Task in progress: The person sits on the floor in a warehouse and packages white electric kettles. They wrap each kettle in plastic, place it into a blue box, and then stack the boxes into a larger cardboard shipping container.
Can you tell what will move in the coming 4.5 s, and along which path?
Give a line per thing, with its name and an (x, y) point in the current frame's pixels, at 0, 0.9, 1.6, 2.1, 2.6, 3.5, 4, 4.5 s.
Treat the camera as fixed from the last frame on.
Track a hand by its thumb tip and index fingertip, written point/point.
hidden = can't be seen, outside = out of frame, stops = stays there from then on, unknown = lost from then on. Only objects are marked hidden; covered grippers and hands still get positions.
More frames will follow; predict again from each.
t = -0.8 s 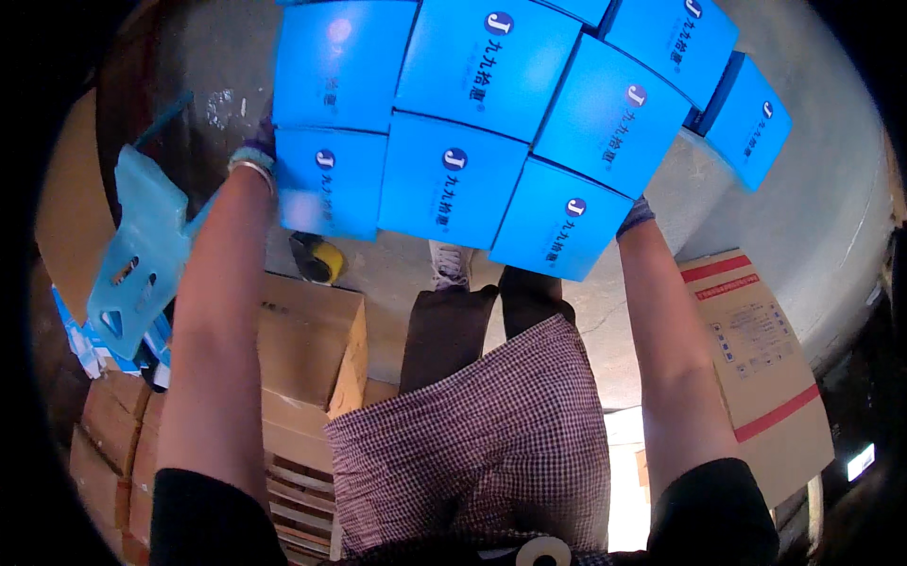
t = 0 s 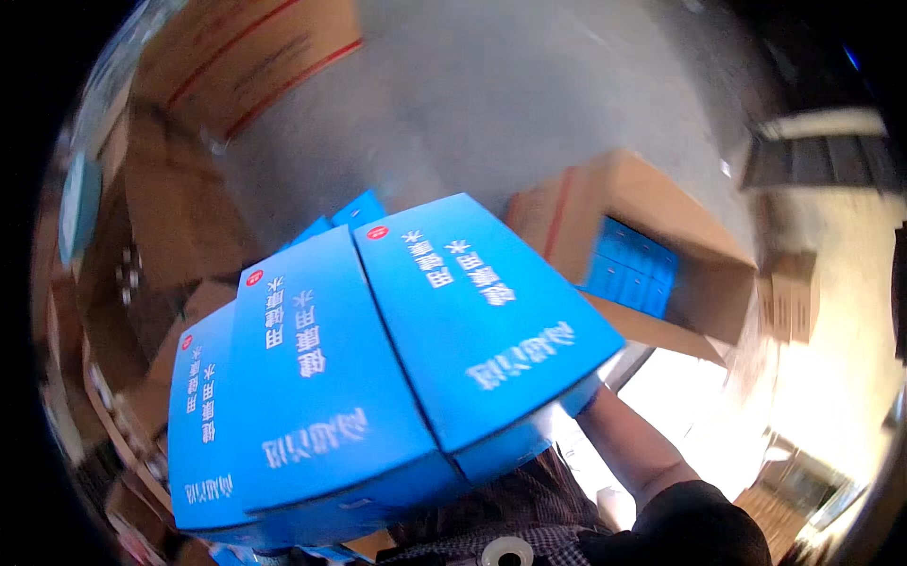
bunch of six blue boxes: (361, 368) (643, 328) (650, 305) (645, 301) (666, 284) stops
pair of blue boxes: (337, 222) (337, 222) (337, 222) (337, 222) (337, 222) (337, 222) (318, 261) (289, 360)
right hand: (544, 314)/(520, 317) (717, 339)/(697, 334) (732, 316)/(715, 313) (685, 289)/(705, 276) (621, 282)/(634, 251) (341, 246)/(366, 220) (334, 246)/(348, 228) (304, 342)/(317, 312)

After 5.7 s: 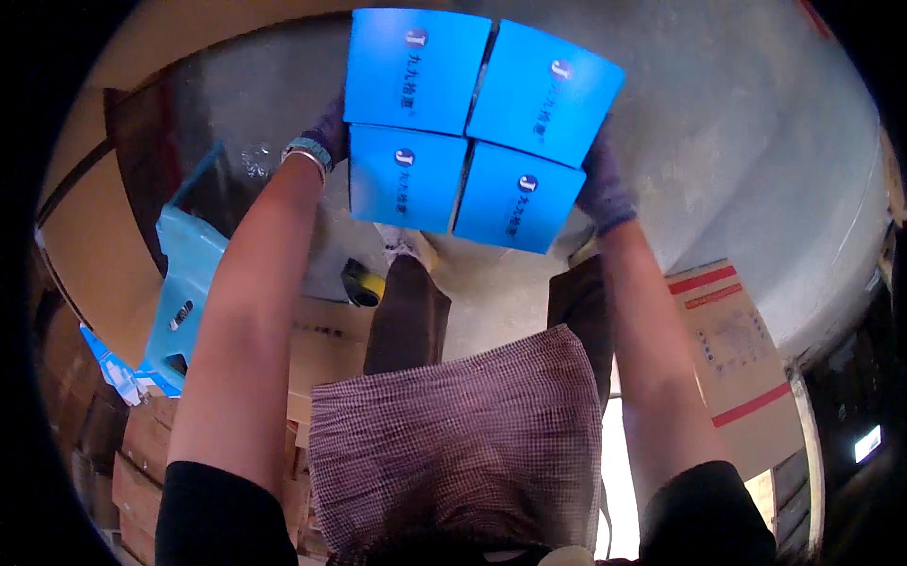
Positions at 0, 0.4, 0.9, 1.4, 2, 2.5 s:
pair of blue boxes: (462, 188) (465, 372) (605, 524) outside (711, 494) (724, 503)
pair of blue boxes: (479, 82) (478, 231) (798, 528) (732, 551) (766, 472) (767, 487)
left hand: (349, 71)/(376, 83) (293, 265)/(331, 238) outside/(458, 564) (744, 557)/(735, 521) (796, 456)/(776, 428) (739, 474)/(775, 463)
right hand: (599, 115)/(563, 109) (610, 243)/(545, 228) (729, 512)/(712, 481) (687, 540)/(691, 514) (738, 460)/(727, 432) (720, 475)/(747, 462)

